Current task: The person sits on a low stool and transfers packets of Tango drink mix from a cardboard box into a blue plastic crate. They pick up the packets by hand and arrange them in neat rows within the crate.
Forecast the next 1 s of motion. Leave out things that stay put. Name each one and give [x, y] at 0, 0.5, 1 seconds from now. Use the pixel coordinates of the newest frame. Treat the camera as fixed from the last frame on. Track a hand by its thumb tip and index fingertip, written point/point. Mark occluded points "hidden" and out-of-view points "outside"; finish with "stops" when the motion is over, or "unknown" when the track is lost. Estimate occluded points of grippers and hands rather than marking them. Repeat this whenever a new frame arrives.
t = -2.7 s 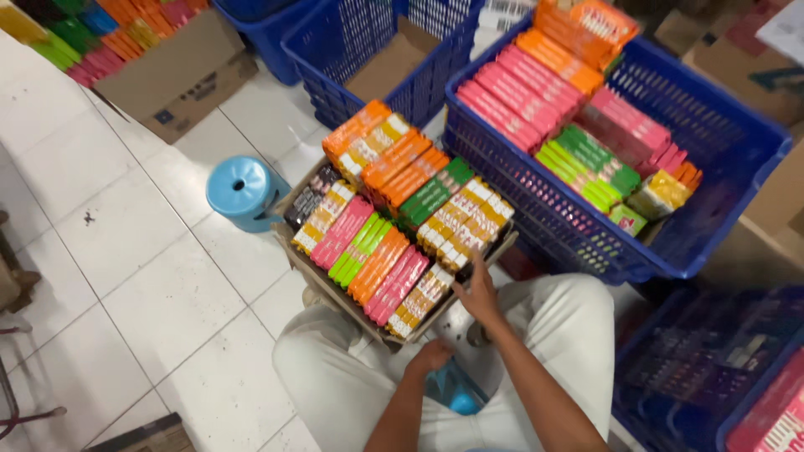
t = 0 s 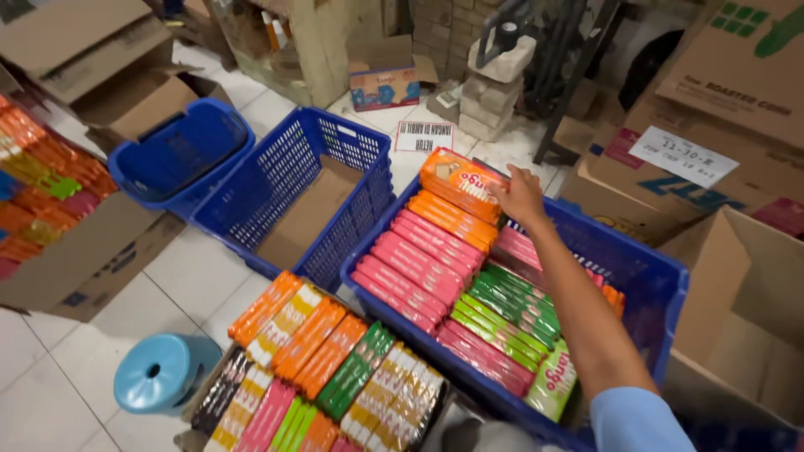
orange Tango packets: [462, 183] [463, 187] [471, 220]
right hand: [484, 186]/[503, 163] [469, 192]/[489, 195] [470, 218]/[485, 210]

